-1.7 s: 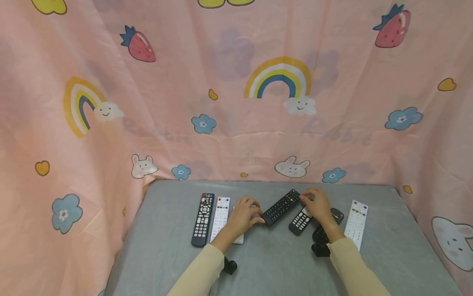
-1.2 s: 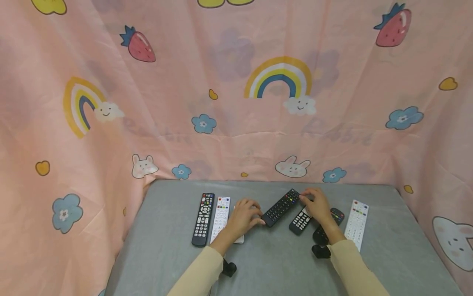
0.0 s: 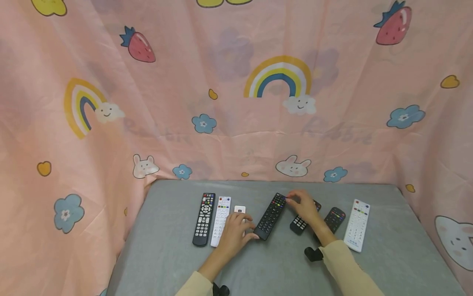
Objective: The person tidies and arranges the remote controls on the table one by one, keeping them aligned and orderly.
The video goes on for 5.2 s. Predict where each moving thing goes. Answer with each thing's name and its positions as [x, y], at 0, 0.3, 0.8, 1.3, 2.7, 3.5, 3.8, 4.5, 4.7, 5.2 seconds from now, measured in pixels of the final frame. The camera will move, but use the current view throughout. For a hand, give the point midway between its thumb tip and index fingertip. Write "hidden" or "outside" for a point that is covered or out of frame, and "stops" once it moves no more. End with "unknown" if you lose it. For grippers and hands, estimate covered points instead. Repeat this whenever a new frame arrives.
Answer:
long black remote with dark buttons: [270, 216] [268, 218] [262, 220] [258, 221] [252, 221] [254, 224] [250, 218] stops
left hand: [264, 232] [262, 235] [258, 241] [257, 243] [257, 242] [257, 240] [257, 238] [270, 226] [277, 223] [292, 220]
right hand: [294, 197] [290, 197] [278, 197] [272, 197] [266, 198] [267, 198] [269, 198] [303, 194] [317, 194] [328, 200]

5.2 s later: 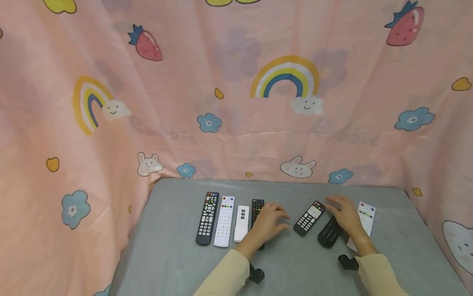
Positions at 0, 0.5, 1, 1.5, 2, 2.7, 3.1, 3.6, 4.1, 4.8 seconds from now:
short black remote with white buttons: [310, 218] [310, 218] [309, 218] [309, 218] [310, 211] [294, 214] [284, 217] [280, 222] [277, 225] [276, 226]
left hand: [296, 222] [300, 224] [302, 227] [303, 226] [301, 219] [286, 226] [280, 232] [278, 239] [277, 243] [277, 244]
right hand: [333, 201] [331, 205] [330, 207] [330, 207] [330, 200] [312, 199] [298, 199] [291, 202] [286, 204] [284, 205]

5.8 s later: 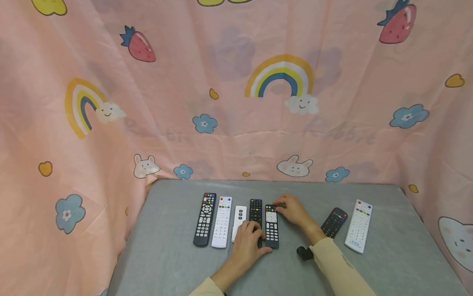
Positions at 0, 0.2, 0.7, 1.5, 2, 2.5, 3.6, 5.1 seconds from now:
left hand: [274, 243] [274, 242] [273, 239] [289, 235] [304, 232] [314, 231] [319, 231] [326, 237]
right hand: [281, 205] [281, 204] [284, 205] [308, 205] [337, 206] [348, 209] [354, 211] [353, 213]

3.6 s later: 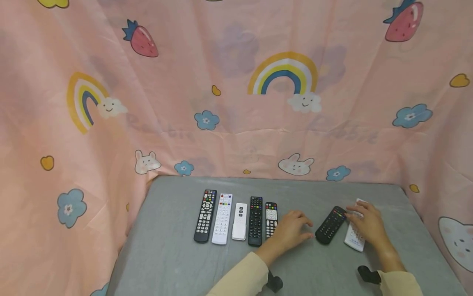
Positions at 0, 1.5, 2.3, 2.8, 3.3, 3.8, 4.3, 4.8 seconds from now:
rounded black remote: [331, 224] [331, 225] [331, 221] [326, 221] [319, 219] [309, 220] [299, 223] [294, 227]
left hand: [319, 230] [326, 235] [326, 231] [321, 233] [314, 231] [305, 234] [299, 239] [294, 244]
right hand: [354, 211] [353, 213] [353, 206] [345, 206] [338, 203] [326, 203] [313, 203] [305, 205]

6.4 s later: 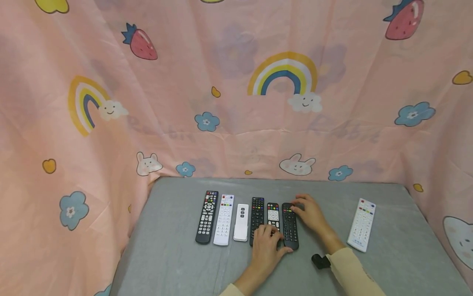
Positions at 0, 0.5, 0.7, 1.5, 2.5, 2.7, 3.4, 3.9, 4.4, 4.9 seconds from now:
left hand: [294, 243] [294, 243] [294, 244] [294, 240] [323, 241] [332, 241] [348, 241] [350, 244] stops
right hand: [298, 203] [298, 204] [298, 205] [299, 203] [350, 198] [363, 199] [380, 202] stops

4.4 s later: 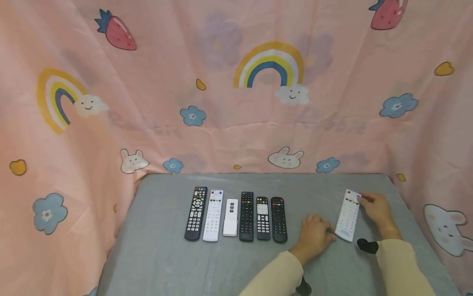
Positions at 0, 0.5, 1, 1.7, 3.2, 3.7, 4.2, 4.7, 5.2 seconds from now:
wide white remote with colored buttons: [348, 215] [347, 215] [347, 215] [341, 212] [308, 216] [303, 219] [299, 223] stops
left hand: [340, 234] [340, 233] [341, 233] [335, 231] [306, 238] [303, 240] [301, 245] stops
right hand: [367, 195] [366, 195] [366, 195] [358, 190] [319, 189] [312, 190] [307, 193] stops

